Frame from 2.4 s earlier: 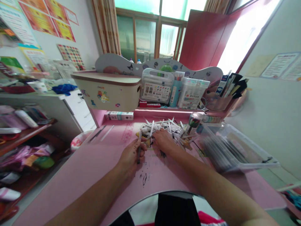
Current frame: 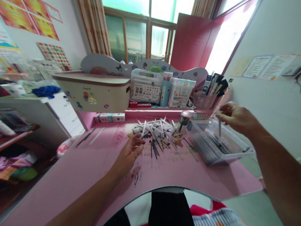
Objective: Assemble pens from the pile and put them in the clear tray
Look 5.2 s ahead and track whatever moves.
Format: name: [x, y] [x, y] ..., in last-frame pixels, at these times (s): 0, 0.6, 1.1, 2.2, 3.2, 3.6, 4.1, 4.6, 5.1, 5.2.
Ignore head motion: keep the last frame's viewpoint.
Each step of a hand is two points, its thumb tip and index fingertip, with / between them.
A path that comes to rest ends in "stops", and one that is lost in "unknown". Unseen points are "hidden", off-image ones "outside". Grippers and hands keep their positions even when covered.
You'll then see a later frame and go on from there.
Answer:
white pen barrel: hidden hidden hidden [144, 145] [137, 144] [136, 144] [136, 144] [136, 145] [135, 142] [135, 142]
thin black ink refill: hidden hidden hidden hidden [166, 148] [163, 155] [159, 157] [154, 155] hidden hidden
left hand: [143, 144]/[142, 136] [139, 141]/[141, 137] [140, 142]/[142, 139] [143, 143]/[146, 143] [137, 142]/[138, 142] [134, 142]/[136, 141] [137, 142]/[138, 141] [137, 141]/[138, 141] [134, 142]/[136, 141] [133, 141]/[135, 139]
right hand: [215, 115]/[219, 112] [188, 128]/[185, 128] [177, 135]/[172, 133] [157, 147]/[153, 145] [175, 156]/[177, 157] [174, 161]/[174, 159] [171, 161]/[171, 160] [168, 162]/[168, 161] [165, 138]/[163, 139] [168, 141]/[166, 142]

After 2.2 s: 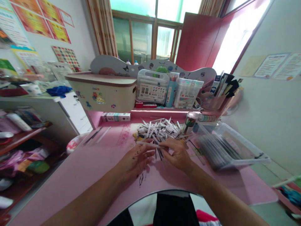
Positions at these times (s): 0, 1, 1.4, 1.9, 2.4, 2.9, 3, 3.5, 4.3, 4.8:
white pen barrel: [150, 145] [142, 144] [141, 144] [141, 144] [141, 145] [141, 142] [141, 142] [142, 144] [145, 144] [145, 145]
thin black ink refill: hidden [172, 149] [168, 157] [164, 158] [159, 156] hidden hidden hidden hidden hidden
left hand: [149, 143]/[151, 143] [142, 142]/[143, 142] [140, 142]/[141, 141] [142, 142]/[144, 142] [143, 141]/[143, 141] [140, 142]/[142, 141] [138, 141]/[140, 139] [141, 142]/[143, 143] [143, 143]/[144, 142] [143, 143]/[145, 142]
right hand: [163, 148]/[159, 146] [181, 159]/[182, 159] [180, 163]/[180, 161] [177, 163]/[176, 162] [173, 164]/[174, 163] [171, 139]/[168, 140] [173, 142]/[171, 143] [174, 145]/[172, 146] [163, 145]/[161, 143] [158, 148]/[160, 146]

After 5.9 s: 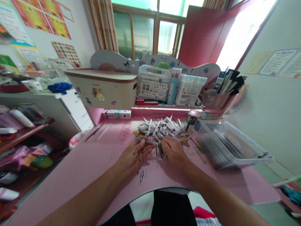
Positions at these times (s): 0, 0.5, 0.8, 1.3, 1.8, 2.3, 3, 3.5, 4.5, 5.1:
white pen barrel: [147, 142] [146, 142] [147, 142] [140, 148] [148, 154] [153, 152] [155, 150] [157, 147] hidden hidden
left hand: [146, 141]/[146, 138] [146, 141]/[146, 139] [146, 140]/[147, 139] [144, 140]/[146, 142] [154, 149]/[156, 150] [159, 152]/[159, 153] [158, 152]/[164, 155] [157, 150]/[162, 152] [149, 142]/[148, 135] [150, 145]/[149, 137]
right hand: [161, 145]/[161, 149] [161, 146]/[162, 149] [161, 143]/[164, 150] [162, 141]/[157, 139] [166, 137]/[164, 137] [167, 138]/[164, 139] [163, 140]/[160, 143] [162, 144]/[161, 141] [214, 127]/[213, 125] [203, 158]/[196, 155]

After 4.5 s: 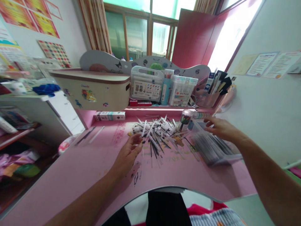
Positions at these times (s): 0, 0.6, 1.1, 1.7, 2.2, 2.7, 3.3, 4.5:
white pen barrel: hidden hidden hidden [140, 148] [139, 148] [138, 144] [134, 141] [134, 139]
thin black ink refill: [190, 144] [190, 144] [190, 144] [188, 141] [182, 147] [159, 147] [155, 147] hidden
left hand: [142, 143]/[142, 136] [144, 146]/[143, 138] [151, 152]/[151, 146] [140, 142]/[141, 146] [139, 141]/[140, 144] [137, 141]/[138, 140] [133, 139]/[134, 137] [129, 137]/[132, 135]
right hand: [206, 125]/[205, 123] [196, 156]/[189, 154] [170, 161]/[165, 160] [190, 149]/[187, 148] [184, 149]/[183, 148] [172, 156]/[167, 156] [168, 156]/[164, 157] [150, 141]/[148, 141]

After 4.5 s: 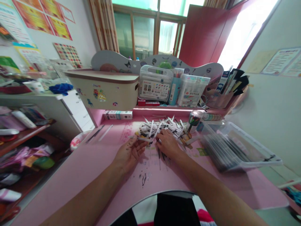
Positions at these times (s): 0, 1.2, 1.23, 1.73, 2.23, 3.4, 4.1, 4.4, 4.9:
white pen barrel: [142, 139] [142, 138] [142, 138] [144, 138] [144, 139] [139, 145] [143, 151] [147, 150] [152, 150]
left hand: [137, 137]/[140, 135] [141, 137]/[141, 135] [141, 138]/[142, 135] [143, 138]/[142, 135] [142, 138]/[142, 136] [137, 137]/[139, 137] [149, 144]/[152, 141] [152, 146]/[154, 144] [156, 150]/[158, 149]
right hand: [158, 142]/[156, 142] [156, 141]/[155, 141] [156, 141]/[155, 141] [158, 137]/[159, 144] [158, 139]/[157, 141] [178, 127]/[175, 126] [171, 136]/[168, 138] [167, 135]/[164, 135] [161, 137]/[161, 137]

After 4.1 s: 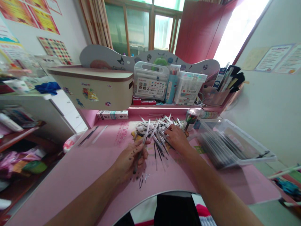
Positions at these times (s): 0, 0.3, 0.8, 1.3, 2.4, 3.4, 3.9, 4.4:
white pen barrel: [140, 153] [143, 151] [149, 151] [150, 149] [231, 138] hidden hidden hidden
left hand: [145, 145]/[148, 142] [148, 147]/[151, 145] [153, 152]/[155, 150] [153, 152]/[155, 151] [149, 149]/[147, 136] [150, 152]/[151, 140] stops
right hand: [169, 136]/[165, 137] [164, 135]/[161, 135] [158, 137]/[158, 137] [155, 140]/[157, 142] [227, 124]/[230, 121] unknown

